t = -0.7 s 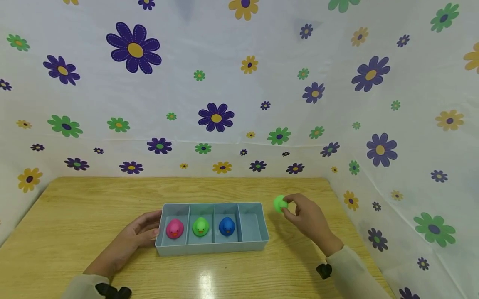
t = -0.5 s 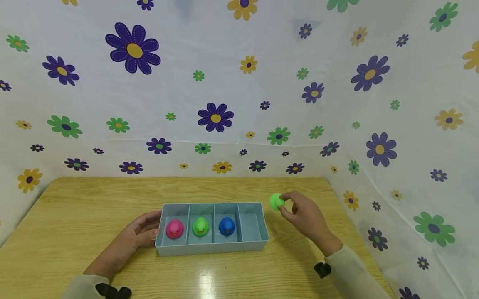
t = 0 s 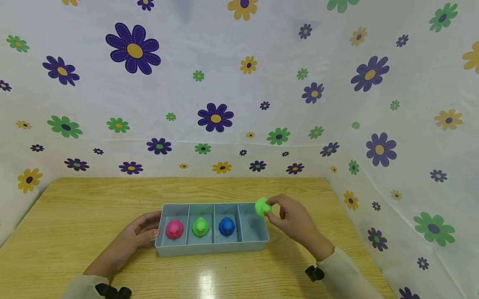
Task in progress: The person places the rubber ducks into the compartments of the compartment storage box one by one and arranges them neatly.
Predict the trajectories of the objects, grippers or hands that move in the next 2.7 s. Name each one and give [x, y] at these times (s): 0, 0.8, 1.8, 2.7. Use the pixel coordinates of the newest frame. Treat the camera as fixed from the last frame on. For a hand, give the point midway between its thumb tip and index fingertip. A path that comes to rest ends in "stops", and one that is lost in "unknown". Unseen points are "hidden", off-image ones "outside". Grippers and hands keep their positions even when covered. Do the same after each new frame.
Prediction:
green rubber duck: [263, 207] [250, 223] stops
right hand: [267, 208] [253, 221] [251, 223] [255, 212]

